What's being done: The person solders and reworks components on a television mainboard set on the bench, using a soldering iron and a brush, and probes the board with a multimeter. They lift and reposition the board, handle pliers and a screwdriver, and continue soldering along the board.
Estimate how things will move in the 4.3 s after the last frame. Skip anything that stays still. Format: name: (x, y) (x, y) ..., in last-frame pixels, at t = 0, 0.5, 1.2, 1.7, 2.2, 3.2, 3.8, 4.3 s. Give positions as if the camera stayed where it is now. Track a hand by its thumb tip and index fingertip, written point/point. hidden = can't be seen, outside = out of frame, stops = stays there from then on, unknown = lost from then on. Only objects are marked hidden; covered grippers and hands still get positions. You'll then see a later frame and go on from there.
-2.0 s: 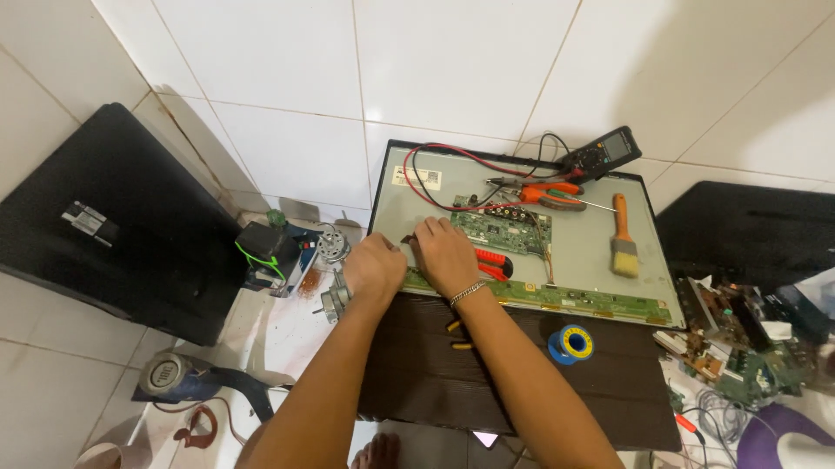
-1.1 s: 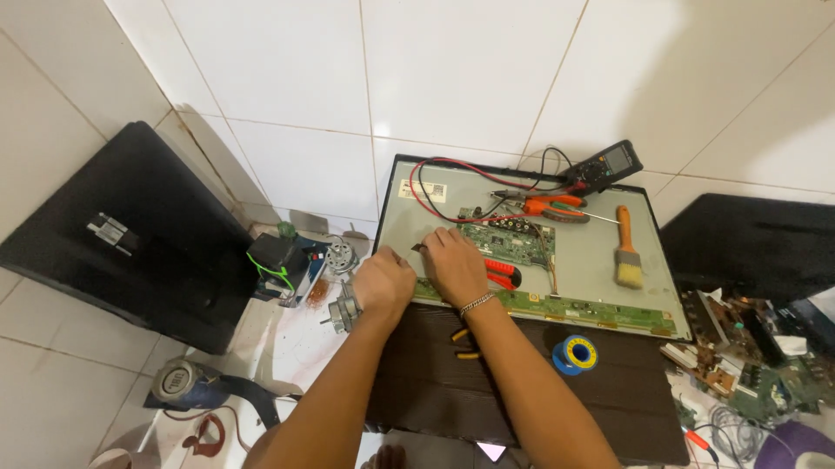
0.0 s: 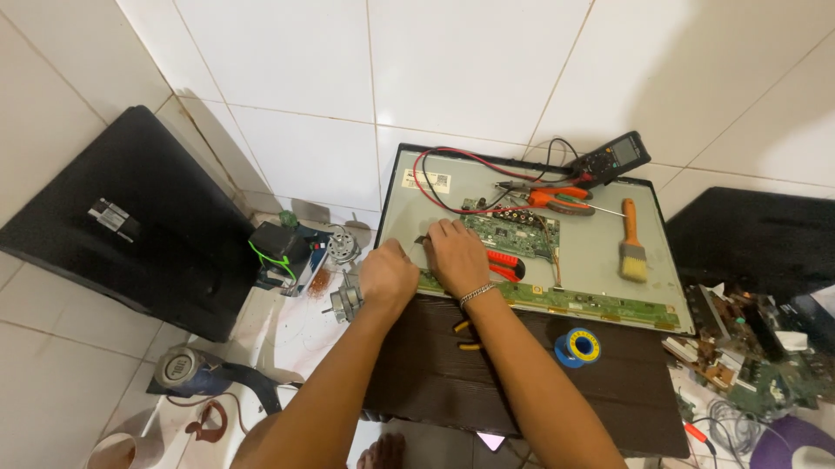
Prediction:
left hand: (400, 258)/(398, 264) (400, 254)/(396, 259) (402, 257)/(398, 264) (403, 261)/(398, 269) (401, 244)/(398, 246) (416, 244)/(412, 242) (401, 247)/(399, 251) (393, 251)/(394, 261)
right hand: (424, 241)/(434, 241) (427, 237)/(438, 240) (422, 243)/(433, 243) (422, 244)/(434, 244) (443, 222)/(450, 221) (448, 242)/(454, 241) (445, 239)/(452, 235) (427, 240)/(433, 240)

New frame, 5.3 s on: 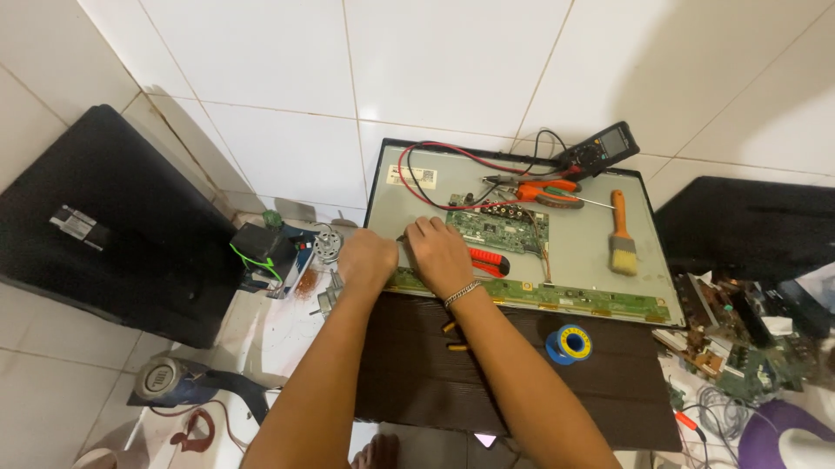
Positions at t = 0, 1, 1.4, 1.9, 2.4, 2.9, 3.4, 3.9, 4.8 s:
red and black utility knife: (475, 259) (474, 257) (474, 256) (476, 255) (486, 254) (488, 252) (486, 252) (488, 245) (484, 250)
left hand: (378, 246)/(376, 254) (380, 253)/(380, 257) (379, 256)/(378, 258) (368, 258)/(368, 256) (386, 239)/(385, 236) (395, 234)/(398, 241) (394, 231)/(398, 236) (416, 239)/(409, 246) (411, 235)/(410, 230)
right hand: (410, 239)/(414, 237) (405, 237)/(417, 235) (405, 236)/(416, 235) (408, 231)/(419, 233) (420, 219)/(426, 219) (428, 216)/(434, 213) (423, 219)/(428, 212) (435, 232)/(433, 208) (431, 238)/(432, 234)

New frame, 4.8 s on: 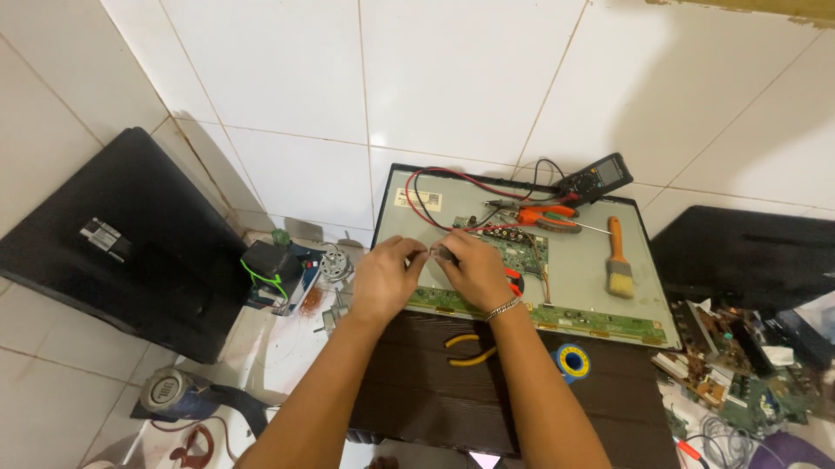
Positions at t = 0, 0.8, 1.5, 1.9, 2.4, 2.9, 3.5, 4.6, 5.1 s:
left hand: (421, 255)/(419, 250) (393, 265)/(386, 266) (400, 262)/(387, 266) (399, 265)/(390, 269) (391, 269)/(391, 277) (390, 279)/(387, 284) (394, 265)/(388, 267) (395, 270)/(390, 274) (393, 253)/(398, 259)
right hand: (438, 259)/(440, 255) (434, 255)/(438, 252) (417, 259)/(425, 259) (414, 259)/(425, 258) (415, 259)/(427, 258) (419, 254)/(430, 255) (424, 251)/(433, 250) (417, 256)/(428, 256) (437, 236)/(443, 232)

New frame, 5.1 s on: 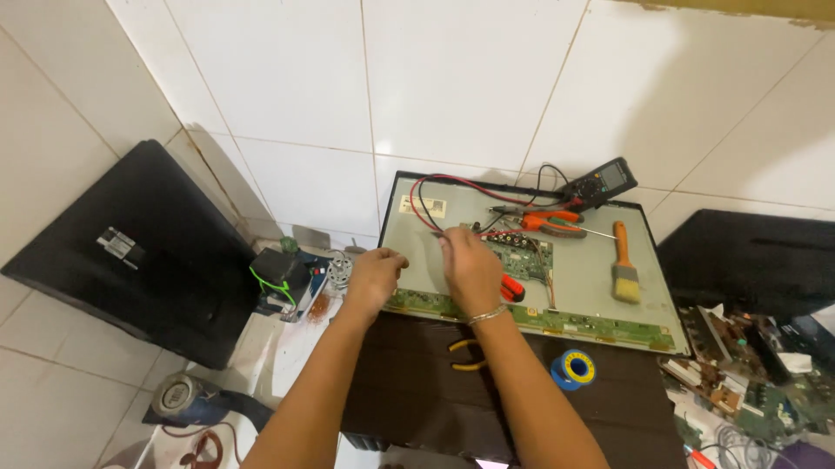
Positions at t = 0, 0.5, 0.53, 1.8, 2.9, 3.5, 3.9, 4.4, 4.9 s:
red and black utility knife: (496, 279) (485, 269) (484, 268) (490, 273) (492, 279) (493, 280) (496, 279) (482, 246) (449, 233)
left hand: (398, 258)/(403, 264) (408, 255)/(405, 259) (407, 255)/(404, 260) (409, 259)/(407, 260) (393, 266)/(401, 281) (412, 271)/(408, 274) (416, 268)/(415, 267) (398, 262)/(392, 269) (388, 266)/(388, 270)
right hand: (441, 240)/(448, 237) (438, 247)/(448, 235) (438, 249)/(446, 235) (442, 257)/(449, 264) (437, 268)/(445, 265) (437, 272)/(447, 272) (438, 271)/(446, 266) (431, 261)/(431, 261) (419, 270)/(414, 267)

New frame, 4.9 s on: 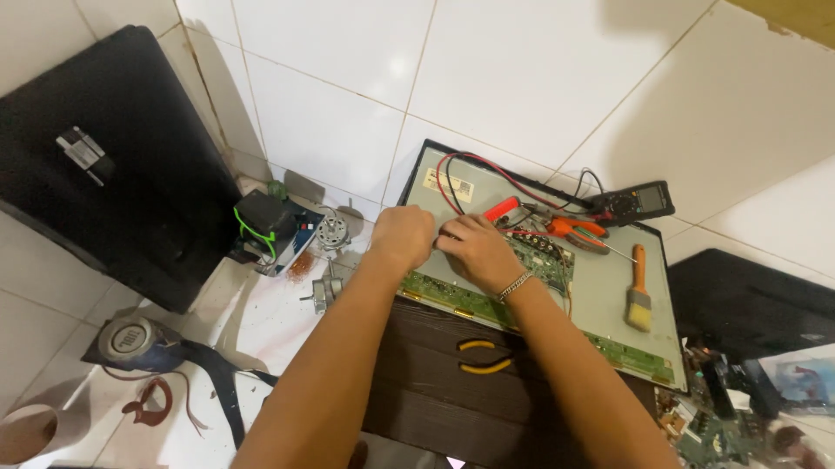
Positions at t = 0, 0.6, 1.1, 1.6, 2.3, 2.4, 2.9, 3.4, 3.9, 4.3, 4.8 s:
red and black utility knife: (488, 218) (492, 216) (494, 217) (494, 218) (497, 217) (497, 216) (497, 216) (497, 217) (497, 216) (565, 210) (593, 242)
left hand: (415, 238)/(413, 242) (414, 239)/(411, 243) (416, 231)/(416, 238) (415, 229)/(414, 233) (415, 227)/(414, 231) (415, 227)/(415, 230) (416, 226)/(416, 229) (413, 227)/(413, 230) (393, 206)/(392, 209) (444, 187)/(436, 185) (554, 235)/(542, 233)
right hand: (446, 249)/(442, 245) (446, 245)/(446, 246) (444, 244)/(452, 248) (444, 246)/(450, 249) (442, 236)/(448, 241) (441, 234)/(447, 239) (443, 235)/(446, 239) (442, 238)/(446, 241) (443, 237)/(447, 241) (512, 208)/(501, 200) (590, 243)/(592, 235)

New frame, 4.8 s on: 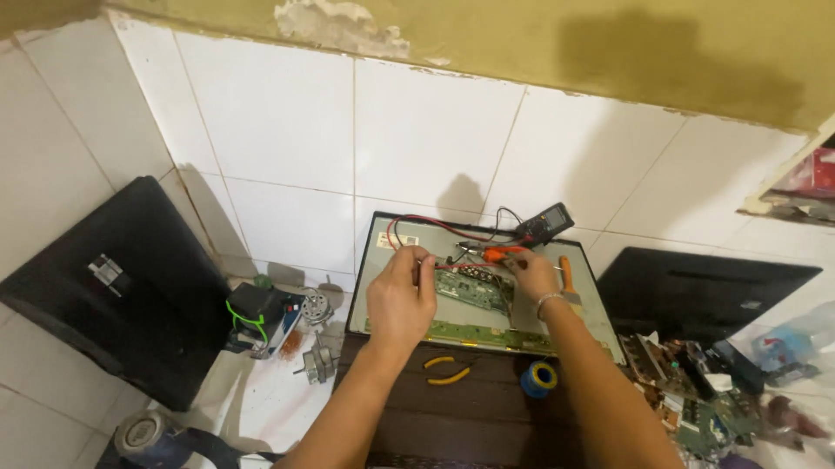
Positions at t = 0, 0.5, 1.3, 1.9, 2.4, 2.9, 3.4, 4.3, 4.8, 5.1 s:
red and black utility knife: (514, 264) (522, 280) (534, 305) stops
blue and yellow solder spool: (539, 379) (539, 379) (539, 379) (471, 312) (433, 301) (424, 299) stops
orange-handled soldering iron: hidden hidden (650, 451) (650, 451) (650, 451) (650, 451) (634, 458) (622, 306) (500, 319) (504, 325)
left hand: (433, 260)/(428, 261) (465, 269)/(463, 272) (445, 292)/(442, 290) (419, 285)/(416, 287) (401, 285)/(396, 287) (401, 289)/(394, 288) (407, 297)/(389, 302) (411, 312)/(408, 313) (405, 328)/(403, 327) (412, 331)/(412, 333)
right hand: (512, 266)/(514, 260) (479, 267)/(473, 280) (517, 332)/(517, 321) (455, 285)/(480, 305) (420, 281)/(441, 302) (647, 266)/(641, 272) outside (629, 289)/(614, 284) (516, 306)/(512, 317) (515, 314)/(506, 324)

